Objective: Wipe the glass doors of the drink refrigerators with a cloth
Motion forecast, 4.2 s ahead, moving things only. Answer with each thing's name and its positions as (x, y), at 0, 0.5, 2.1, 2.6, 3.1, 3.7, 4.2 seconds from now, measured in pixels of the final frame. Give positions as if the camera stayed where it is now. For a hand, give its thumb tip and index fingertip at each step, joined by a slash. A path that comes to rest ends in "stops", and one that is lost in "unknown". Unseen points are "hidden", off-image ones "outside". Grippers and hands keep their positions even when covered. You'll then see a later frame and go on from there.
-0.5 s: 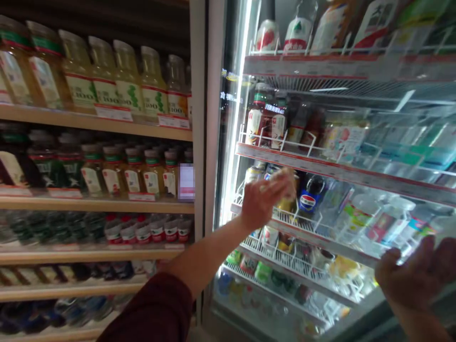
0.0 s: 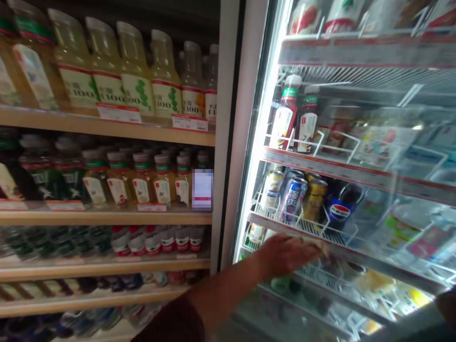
crumpled light-colored cloth: (318, 250) (305, 248) hidden hidden hidden hidden hidden
glass refrigerator door: (356, 196) (355, 200) outside outside hidden hidden hidden
left hand: (297, 250)/(314, 249) (293, 253)/(309, 254) outside unknown

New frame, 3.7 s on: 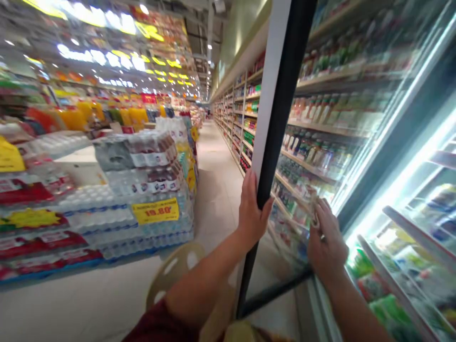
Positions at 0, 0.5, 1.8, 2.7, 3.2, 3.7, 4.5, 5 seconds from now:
crumpled light-colored cloth: (316, 209) (255, 174) (288, 139) (290, 128) (321, 94) (298, 87) (276, 80) (295, 69)
glass refrigerator door: (321, 157) (307, 145) (311, 133) (308, 130) (305, 129) (310, 130) (309, 134) (304, 134)
left hand: (271, 198)/(252, 173) (245, 168)/(234, 154) (260, 147)/(259, 135) stops
right hand: (313, 223)/(317, 204) (261, 182)/(254, 169) (297, 147)/(289, 138) (298, 136)/(290, 125) (310, 114)/(307, 99) (292, 102)/(287, 92) (280, 86)/(274, 79) (293, 81)/(290, 71)

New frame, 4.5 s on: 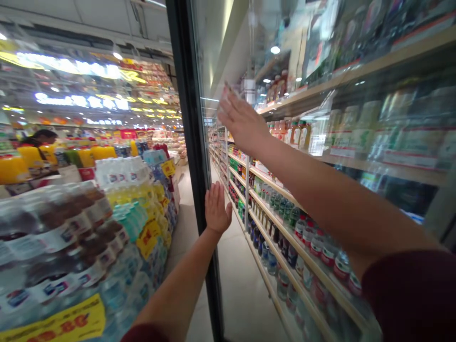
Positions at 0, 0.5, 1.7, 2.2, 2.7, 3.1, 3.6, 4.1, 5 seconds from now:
crumpled light-colored cloth: (228, 101) (257, 79) (316, 170) (341, 166) (275, 171) (292, 167) (349, 125) (246, 199) (230, 203)
glass refrigerator door: (306, 181) (298, 181) (295, 186) (293, 188) (284, 181) (283, 182) (287, 182) (288, 182) (277, 178)
left hand: (229, 204)/(222, 187) (229, 206)/(221, 189) (228, 209)/(218, 191) (227, 210)/(217, 192) (226, 208)/(215, 192) (226, 209)/(215, 192) (226, 208)/(216, 191) (226, 210)/(216, 192) (248, 223)/(240, 204)
right hand: (236, 109)/(225, 100) (256, 99)/(249, 84) (321, 198)/(306, 177) (317, 196)/(311, 170) (293, 185)/(275, 162) (305, 184)/(289, 161) (315, 160)/(315, 128) (250, 220)/(235, 203) (298, 241)/(304, 226)

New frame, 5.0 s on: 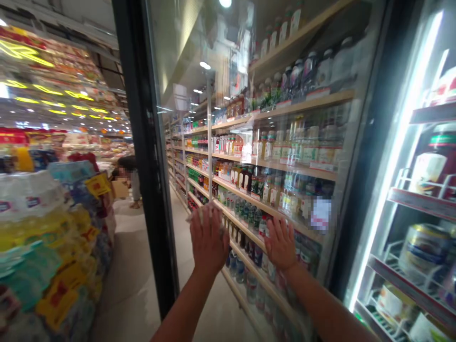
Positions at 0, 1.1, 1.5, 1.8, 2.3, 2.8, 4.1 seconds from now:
crumpled light-colored cloth: (207, 213) (222, 212) (235, 201) (199, 140) (198, 152) (193, 174) (233, 149)
glass refrigerator door: (246, 185) (247, 187) (249, 181) (255, 183) (256, 184) (256, 187) (247, 182)
left hand: (225, 230)/(217, 211) (224, 221)/(229, 204) (236, 208)/(240, 194) (214, 159)/(200, 140) (212, 173)/(201, 156) (205, 193)/(197, 174) (227, 163)/(231, 146)

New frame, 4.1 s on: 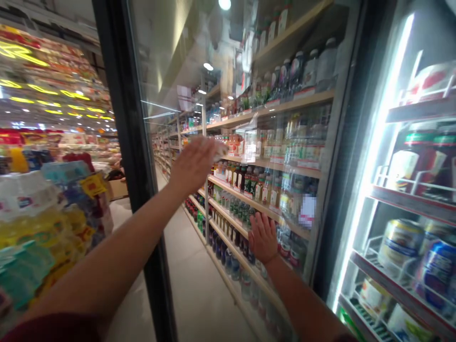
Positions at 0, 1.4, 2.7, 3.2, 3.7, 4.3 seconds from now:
crumpled light-colored cloth: (214, 149) (184, 103) (196, 162) (220, 188) (244, 182) (269, 142)
left hand: (209, 163)/(213, 145) (214, 134)/(209, 110) (204, 178)/(210, 158) (214, 210)/(211, 181) (196, 210)/(184, 188) (197, 208)/(184, 186)
right hand: (250, 231)/(251, 217) (252, 232)/(253, 218) (252, 233)/(253, 219) (226, 218)/(224, 197) (239, 193)/(236, 182) (271, 157)/(264, 138)

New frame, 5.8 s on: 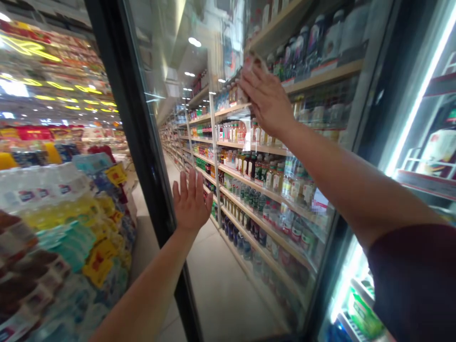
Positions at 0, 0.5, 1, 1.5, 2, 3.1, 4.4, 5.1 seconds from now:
crumpled light-colored cloth: (249, 72) (288, 137) (326, 155) (303, 180) (288, 204) (281, 180) (262, 98) (264, 36)
glass refrigerator door: (248, 166) (251, 166) (241, 163) (245, 166) (248, 174) (250, 172) (238, 159) (241, 153)
left hand: (212, 193)/(200, 173) (213, 187)/(202, 167) (213, 183)/(203, 164) (212, 183)/(203, 165) (212, 185)/(202, 166) (211, 186)/(201, 167) (209, 192)/(199, 172) (207, 196)/(199, 176)
right hand: (258, 90)/(247, 71) (294, 151)/(283, 136) (313, 176)/(309, 161) (304, 198)/(298, 186) (295, 208)/(284, 198) (286, 188)/(276, 176) (257, 131)/(246, 108) (253, 60)/(237, 41)

